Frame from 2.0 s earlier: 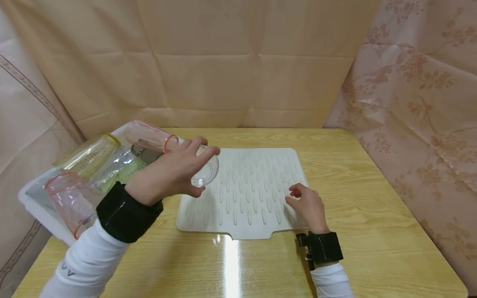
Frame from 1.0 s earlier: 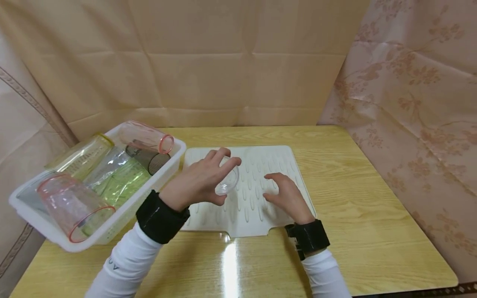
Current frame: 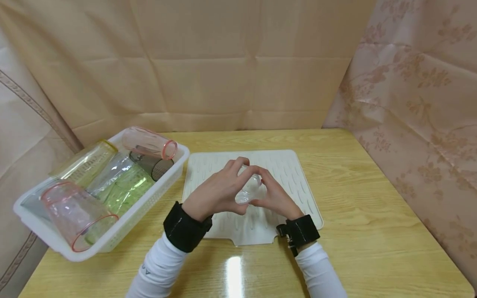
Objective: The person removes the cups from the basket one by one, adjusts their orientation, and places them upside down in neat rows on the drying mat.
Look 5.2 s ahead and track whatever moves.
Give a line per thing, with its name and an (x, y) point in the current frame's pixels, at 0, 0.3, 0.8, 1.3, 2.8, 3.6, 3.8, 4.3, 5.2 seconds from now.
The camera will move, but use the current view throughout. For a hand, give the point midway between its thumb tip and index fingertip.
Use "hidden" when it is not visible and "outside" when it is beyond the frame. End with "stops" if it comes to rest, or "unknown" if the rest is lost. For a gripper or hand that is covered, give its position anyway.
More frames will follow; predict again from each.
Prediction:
clear plastic cup: (247, 188) (249, 189) (250, 187) (250, 181) (247, 181) (247, 178) (247, 177) (245, 177) (252, 176)
left hand: (252, 187) (253, 189) (252, 188) (246, 178) (236, 175) (228, 171) (228, 172) (228, 173) (227, 177)
right hand: (250, 184) (250, 185) (252, 187) (262, 184) (263, 186) (262, 175) (261, 176) (261, 176) (265, 173)

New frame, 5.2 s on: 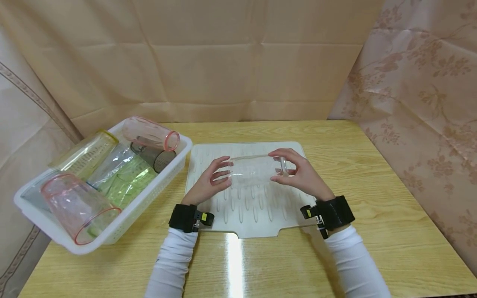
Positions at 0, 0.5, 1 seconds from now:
clear plastic cup: (257, 170) (266, 162) (274, 154)
right hand: (271, 167) (279, 158) (283, 150)

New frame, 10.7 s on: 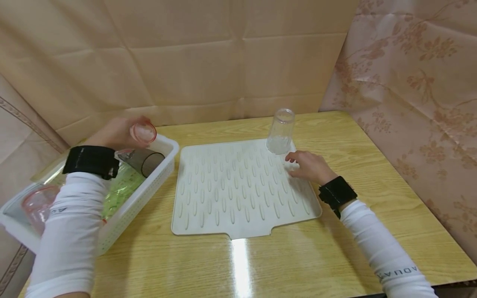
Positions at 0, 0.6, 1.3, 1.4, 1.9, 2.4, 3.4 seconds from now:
small pink plastic cup: (137, 135) (133, 132) (137, 129) (139, 127) (147, 123) (157, 118) (206, 125)
left hand: (151, 137) (147, 128) (151, 125) (152, 124) (159, 121) (170, 116) (215, 121)
right hand: (289, 167) (289, 168) (289, 167) (289, 168) (291, 168) (290, 168) (298, 163)

